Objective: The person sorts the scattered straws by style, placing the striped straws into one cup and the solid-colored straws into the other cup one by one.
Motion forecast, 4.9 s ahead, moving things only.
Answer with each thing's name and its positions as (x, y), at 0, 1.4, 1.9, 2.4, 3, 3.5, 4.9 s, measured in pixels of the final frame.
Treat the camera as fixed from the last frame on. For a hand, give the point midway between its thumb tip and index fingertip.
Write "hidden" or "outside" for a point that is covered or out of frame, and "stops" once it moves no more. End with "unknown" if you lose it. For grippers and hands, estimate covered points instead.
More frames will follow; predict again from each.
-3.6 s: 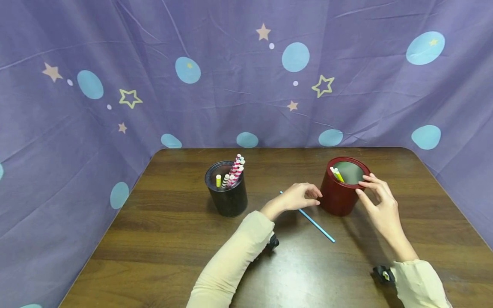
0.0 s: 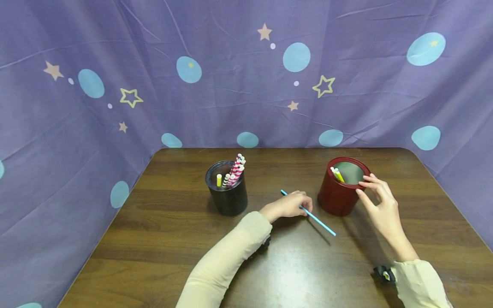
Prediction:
solid blue straw: (308, 212) (310, 180) (305, 158) (311, 148) (324, 152) (330, 157) (338, 171)
left hand: (302, 214) (303, 182) (300, 160) (308, 149) (321, 153) (326, 156) unknown

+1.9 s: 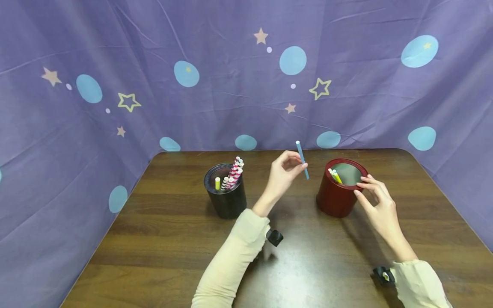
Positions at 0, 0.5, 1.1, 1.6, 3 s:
solid blue straw: (303, 160) (308, 150) (322, 153) (327, 158) (335, 172)
left hand: (298, 162) (305, 151) (318, 154) (323, 158) unknown

